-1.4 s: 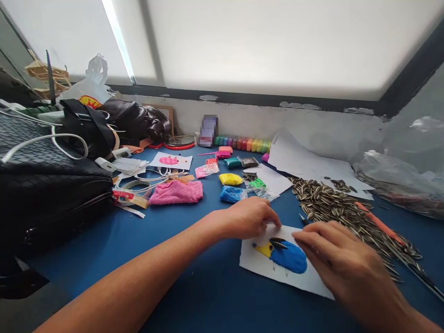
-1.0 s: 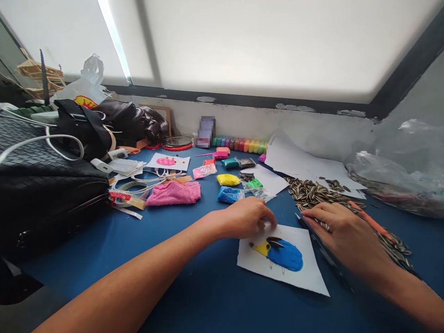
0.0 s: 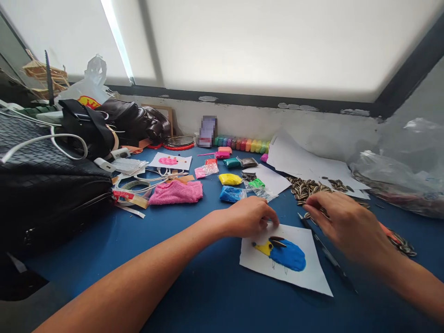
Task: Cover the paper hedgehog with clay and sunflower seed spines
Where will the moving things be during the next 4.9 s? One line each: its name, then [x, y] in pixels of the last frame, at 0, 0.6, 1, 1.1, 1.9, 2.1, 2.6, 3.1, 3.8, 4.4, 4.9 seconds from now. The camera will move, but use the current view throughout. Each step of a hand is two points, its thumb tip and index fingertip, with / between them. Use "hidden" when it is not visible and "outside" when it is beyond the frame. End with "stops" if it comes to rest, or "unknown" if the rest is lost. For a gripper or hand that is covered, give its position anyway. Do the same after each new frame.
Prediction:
striped sunflower seed: [307, 208] [282, 248] [280, 247] [280, 247] [278, 247] [281, 250] stops
striped sunflower seed: hidden hidden hidden hidden hidden hidden hidden hidden [330, 234] [316, 219] [310, 229]
left hand: [264, 224]/[277, 228] [263, 221]/[277, 228] [263, 221]/[278, 227] [263, 222]/[278, 228] [264, 222]/[278, 228] [263, 221]/[276, 226] [264, 219]/[270, 224] [261, 219]/[269, 221] [261, 219]/[268, 224] [286, 229]/[279, 223] [270, 224]/[269, 224]
right hand: [304, 208]/[304, 212] [290, 251]/[283, 255] [293, 251]/[284, 254] [293, 251]/[284, 256] [295, 247]/[284, 258] [295, 247]/[287, 250] [313, 215]/[309, 216] [316, 210]/[310, 222] [323, 215]/[314, 232] [309, 223]/[312, 233] [308, 232]/[310, 239]

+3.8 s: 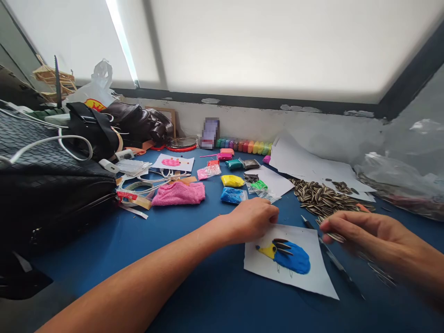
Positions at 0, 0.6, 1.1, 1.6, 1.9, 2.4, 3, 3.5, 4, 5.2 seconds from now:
striped sunflower seed: [336, 237] [320, 221] [314, 231] [309, 238] [306, 238] [297, 247] [284, 254] [282, 251] [280, 252] [282, 255]
left hand: [264, 221]/[271, 226] [290, 231]/[283, 225] [273, 226]/[272, 226] [270, 222]/[271, 227] [269, 221]/[275, 227] [266, 219]/[274, 226] [262, 264]/[279, 235] [262, 264]/[278, 239] stops
right hand: [328, 217]/[319, 234] [314, 225]/[317, 235] [313, 235]/[314, 242] [310, 238]/[304, 241] [308, 237]/[306, 243] [304, 248]/[297, 251] [297, 259]/[287, 264] [293, 257]/[285, 263] [293, 257]/[287, 266] [320, 219]/[317, 222]

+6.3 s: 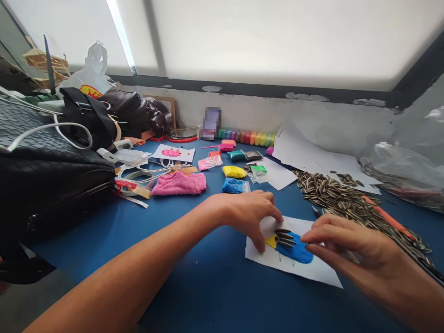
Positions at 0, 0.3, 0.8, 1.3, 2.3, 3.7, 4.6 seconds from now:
striped sunflower seed: [305, 243] [282, 236] [284, 252] [282, 245] [281, 245] [286, 247] [286, 247]
striped sunflower seed: hidden hidden hidden hidden hidden [320, 212] [316, 221]
left hand: [265, 255]/[281, 230] [264, 252]/[281, 229] [260, 248]/[281, 229] [260, 247]/[281, 230] [260, 247]/[283, 229] [264, 254]/[282, 230] [265, 255]/[282, 229]
right hand: [309, 245]/[302, 248] [306, 252]/[284, 245] [299, 252]/[290, 258] [299, 253]/[286, 254] [304, 249]/[286, 255] [328, 213]/[320, 217] [317, 224]/[313, 224]

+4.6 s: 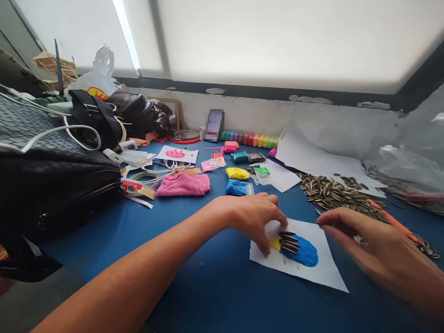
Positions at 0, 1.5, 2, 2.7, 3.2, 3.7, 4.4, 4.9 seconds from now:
striped sunflower seed: [321, 224] [293, 233] [291, 233] [291, 233] [291, 233] [291, 233] hidden hidden
striped sunflower seed: hidden hidden hidden [321, 207] [329, 211] [310, 224] [298, 232] [294, 232]
right hand: [322, 227]/[317, 227] [305, 233]/[295, 236] [332, 208]/[324, 210] [323, 205]/[320, 211] [332, 209]/[326, 210] [314, 226]/[304, 229] [305, 230]/[298, 236] [304, 231]/[292, 233]

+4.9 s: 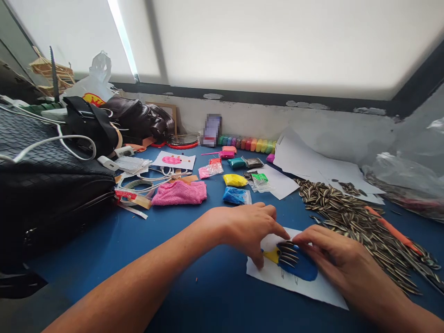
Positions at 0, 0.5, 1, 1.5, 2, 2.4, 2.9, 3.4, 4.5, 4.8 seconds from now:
striped sunflower seed: [291, 243] [291, 243] [291, 243] [291, 242] [289, 241] [294, 233] [291, 243] stops
left hand: [262, 271]/[291, 240] [264, 270]/[291, 245] [264, 271]/[291, 246] [263, 270]/[290, 241] [263, 271]/[285, 243] [262, 271]/[283, 246] [262, 270]/[291, 241] [264, 272]/[289, 247] [262, 270]/[287, 243] [264, 272]/[281, 243]
right hand: [301, 242]/[289, 244] [301, 243]/[289, 249] [299, 242]/[288, 250] [310, 241]/[299, 242] [294, 237]/[286, 242] [299, 234]/[297, 241] [297, 240]/[290, 249] [295, 242]/[289, 254] [305, 242]/[291, 243] [327, 225]/[324, 232]

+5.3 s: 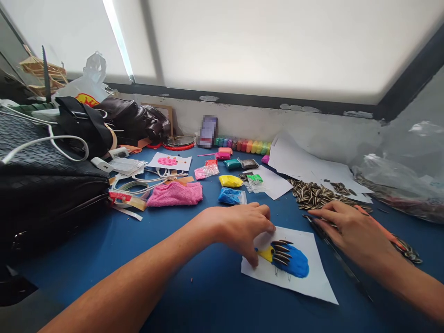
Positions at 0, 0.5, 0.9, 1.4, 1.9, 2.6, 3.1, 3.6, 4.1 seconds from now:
striped sunflower seed: hidden hidden [306, 215] [302, 247] [289, 247] stops
left hand: [257, 271]/[270, 242] [258, 270]/[271, 241] [258, 271]/[271, 241] [258, 270]/[274, 243] [259, 269]/[284, 238] [257, 268]/[286, 242] [257, 269]/[284, 238] [259, 270]/[281, 239] [260, 270]/[278, 242]
right hand: [313, 215]/[307, 215] [305, 215]/[301, 217] [309, 212]/[312, 220] [306, 244]/[305, 253] [300, 245]/[293, 253] [297, 244]/[292, 255] [300, 244]/[298, 250] [324, 226]/[318, 227] [317, 222]/[313, 225]

